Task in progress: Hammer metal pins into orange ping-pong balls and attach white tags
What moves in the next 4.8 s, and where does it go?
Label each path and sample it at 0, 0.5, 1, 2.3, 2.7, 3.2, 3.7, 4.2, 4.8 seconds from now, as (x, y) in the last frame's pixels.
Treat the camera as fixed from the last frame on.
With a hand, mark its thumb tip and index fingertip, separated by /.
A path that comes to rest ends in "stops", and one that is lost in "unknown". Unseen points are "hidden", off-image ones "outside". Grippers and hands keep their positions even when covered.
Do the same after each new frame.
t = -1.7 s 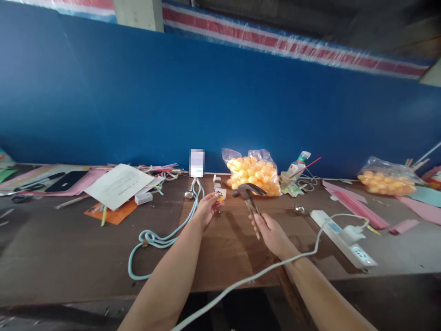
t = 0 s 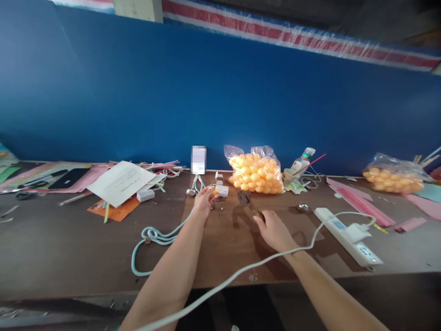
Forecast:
claw hammer with wooden handle: (254, 211) (262, 213) (268, 218) stops
left hand: (214, 186)/(213, 187) (212, 187)/(211, 187) (212, 186)/(211, 187) (217, 190)/(218, 190) (221, 191)/(221, 191) stops
right hand: (257, 216)/(260, 221) (261, 216)/(261, 210) (219, 213)/(220, 214) (224, 196)/(223, 196) (225, 194)/(226, 195) stops

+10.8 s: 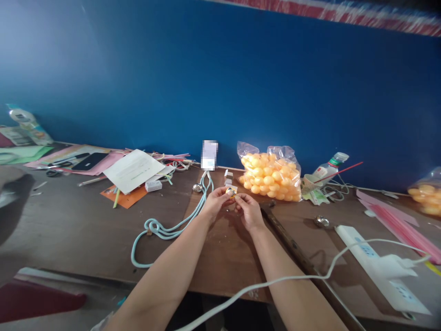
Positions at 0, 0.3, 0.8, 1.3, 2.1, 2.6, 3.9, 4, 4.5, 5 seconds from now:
claw hammer with wooden handle: (279, 230) (279, 230) (279, 230) (279, 230) (279, 230) (275, 222) (252, 210) (248, 211) (253, 215) (251, 213)
left hand: (234, 191)/(233, 189) (234, 192)/(233, 189) (235, 192)/(233, 190) (234, 192)/(234, 190) (231, 191)/(232, 191) (225, 188)/(226, 188) stops
right hand: (235, 196)/(236, 197) (236, 196)/(237, 197) (235, 196)/(238, 198) (236, 194)/(239, 199) (239, 192)/(240, 197) (276, 228)/(282, 230) (251, 218)/(249, 225) (250, 218)/(248, 225) (253, 223)/(251, 229) (251, 222)/(249, 228)

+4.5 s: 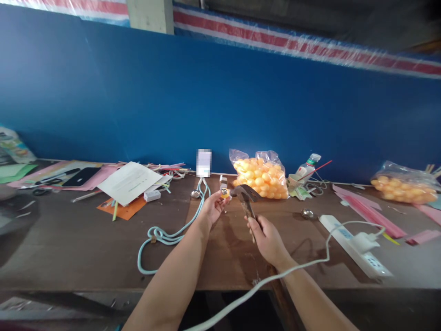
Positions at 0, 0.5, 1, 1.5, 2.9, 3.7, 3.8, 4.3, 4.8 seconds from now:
claw hammer with wooden handle: (249, 210) (247, 208) (259, 217) (258, 215) (273, 217) stops
orange ball with metal cap: (226, 195) (226, 196) (213, 188) (212, 189) (218, 192) (223, 194) (223, 194) (226, 196) (227, 196)
left hand: (222, 192)/(224, 191) (224, 193)/(226, 192) (211, 186)/(212, 186) (210, 187)/(210, 187) (215, 190)/(215, 189) (223, 192)/(223, 188) (223, 193)/(223, 189) (226, 195)/(227, 190) (230, 196)/(231, 193)
right hand: (250, 218)/(248, 225) (248, 218)/(247, 225) (262, 223)/(266, 226) (259, 219)/(256, 213) (225, 203)/(224, 204) (231, 198)/(231, 198) stops

